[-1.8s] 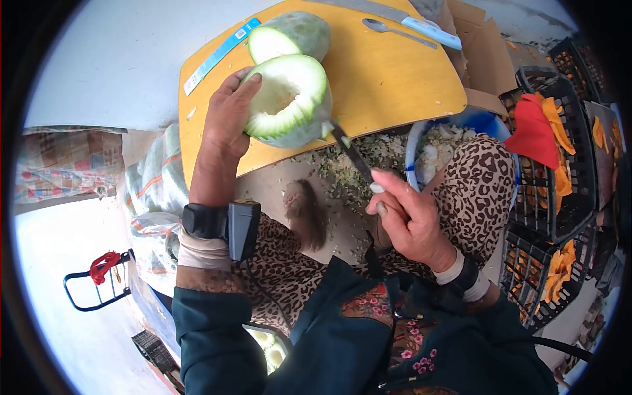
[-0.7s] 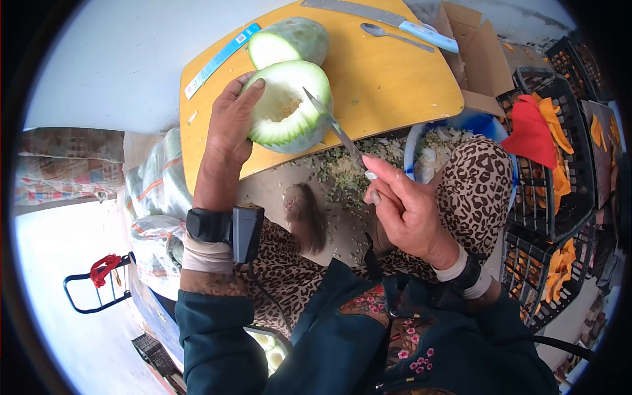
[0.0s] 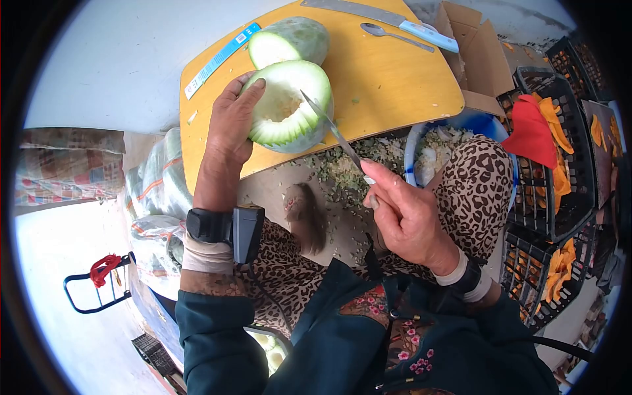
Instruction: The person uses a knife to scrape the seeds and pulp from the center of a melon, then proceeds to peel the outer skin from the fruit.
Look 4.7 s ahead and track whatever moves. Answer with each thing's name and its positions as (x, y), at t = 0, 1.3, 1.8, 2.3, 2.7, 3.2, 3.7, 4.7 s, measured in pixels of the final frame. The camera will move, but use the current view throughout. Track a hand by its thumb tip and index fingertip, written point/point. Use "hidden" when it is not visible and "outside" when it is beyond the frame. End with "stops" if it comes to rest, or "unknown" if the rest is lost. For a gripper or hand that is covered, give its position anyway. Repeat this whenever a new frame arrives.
small pointed knife: (347, 147) (330, 123) (335, 136) (351, 162) (343, 148) (330, 133) (363, 187) (329, 132)
right hand: (380, 198)/(366, 163) (363, 175)/(348, 133) (364, 188)/(352, 145) (376, 212)/(366, 171) (372, 201)/(361, 158) (359, 184)/(343, 142) (389, 228)/(375, 194) (363, 178)/(347, 140)

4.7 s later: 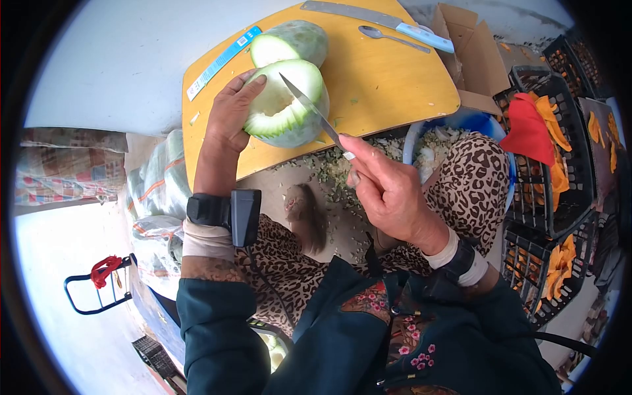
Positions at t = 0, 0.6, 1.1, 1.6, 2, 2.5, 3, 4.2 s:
small pointed knife: (328, 129) (323, 121) (323, 120) (322, 119) (321, 118) (326, 125) (335, 144) (350, 165)

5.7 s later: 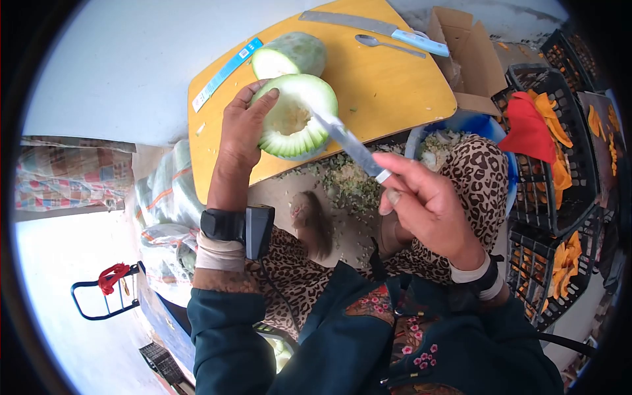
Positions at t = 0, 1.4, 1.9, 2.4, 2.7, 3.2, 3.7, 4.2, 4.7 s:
small pointed knife: (357, 152) (341, 140) (324, 123) (339, 148) (358, 174) (374, 177) (336, 139) stops
right hand: (399, 191)/(381, 156) (368, 184)/(357, 148) (351, 166)/(338, 130) (365, 189)/(352, 157) (382, 211)/(370, 183) (397, 213)/(388, 184) (364, 180)/(352, 145) stops

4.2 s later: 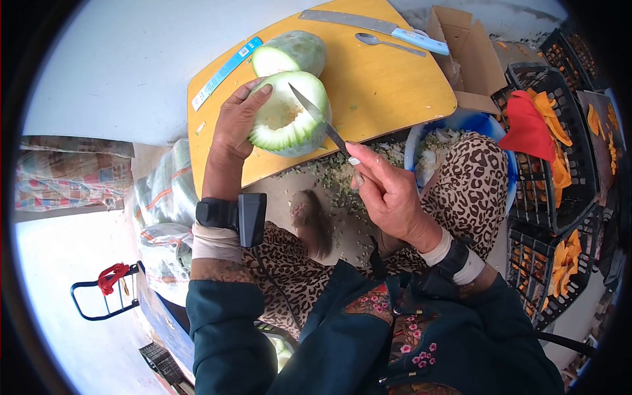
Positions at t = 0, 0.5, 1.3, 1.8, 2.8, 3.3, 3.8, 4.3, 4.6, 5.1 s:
small pointed knife: (335, 137) (334, 138) (325, 126) (325, 137) (353, 161) (341, 151) (347, 157) (358, 169) (356, 152) (375, 160)
right hand: (363, 178)/(350, 144) (362, 178)/(349, 144) (353, 167)/(341, 135) (354, 175)/(342, 143) (382, 197)/(370, 165) (371, 189)/(357, 159) (382, 189)/(359, 162) (390, 206)/(372, 177) (383, 190)/(372, 155) (398, 199)/(388, 167)

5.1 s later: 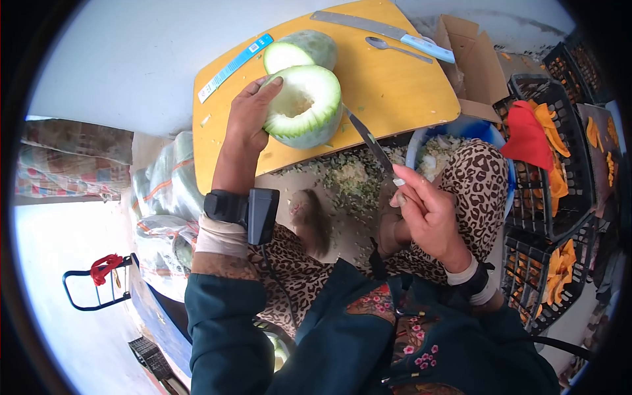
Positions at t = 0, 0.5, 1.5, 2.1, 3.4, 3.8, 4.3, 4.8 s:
small pointed knife: (382, 159) (365, 166) (371, 149) (367, 154) (364, 149) (363, 156) (368, 149) (355, 174)
left hand: (278, 80)/(282, 77) (278, 81)/(281, 79) (277, 95)/(284, 100) (253, 84)/(278, 92) (299, 105)/(253, 99) (294, 114)/(255, 103) (300, 106)/(270, 97) (266, 111)/(252, 108)
right hand: (403, 198)/(395, 166) (390, 207)/(380, 174) (388, 187)/(381, 157) (385, 194)/(379, 162) (384, 189)/(374, 155) (383, 197)/(375, 162) (389, 192)/(381, 158) (385, 208)/(370, 178)

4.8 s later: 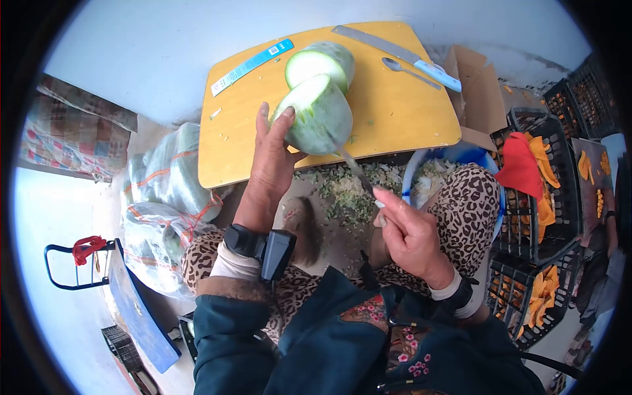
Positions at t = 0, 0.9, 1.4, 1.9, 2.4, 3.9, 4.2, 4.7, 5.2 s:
small pointed knife: (364, 182) (364, 183) (352, 162) (354, 162) (347, 152) (340, 131) (340, 128) (346, 143) (355, 181)
left hand: (289, 111)/(269, 108) (283, 110)/(281, 99) (294, 109)/(290, 100) (296, 110)/(291, 98) (294, 111)/(289, 99) (299, 116)/(303, 102) (296, 119)/(286, 100) stops
right hand: (388, 216)/(380, 186) (384, 225)/(376, 190) (365, 212)/(362, 175) (369, 211)/(365, 173) (366, 199)/(354, 160) (362, 178)/(349, 137) (359, 175)/(348, 132) (363, 195)/(355, 152) (371, 231)/(362, 188)

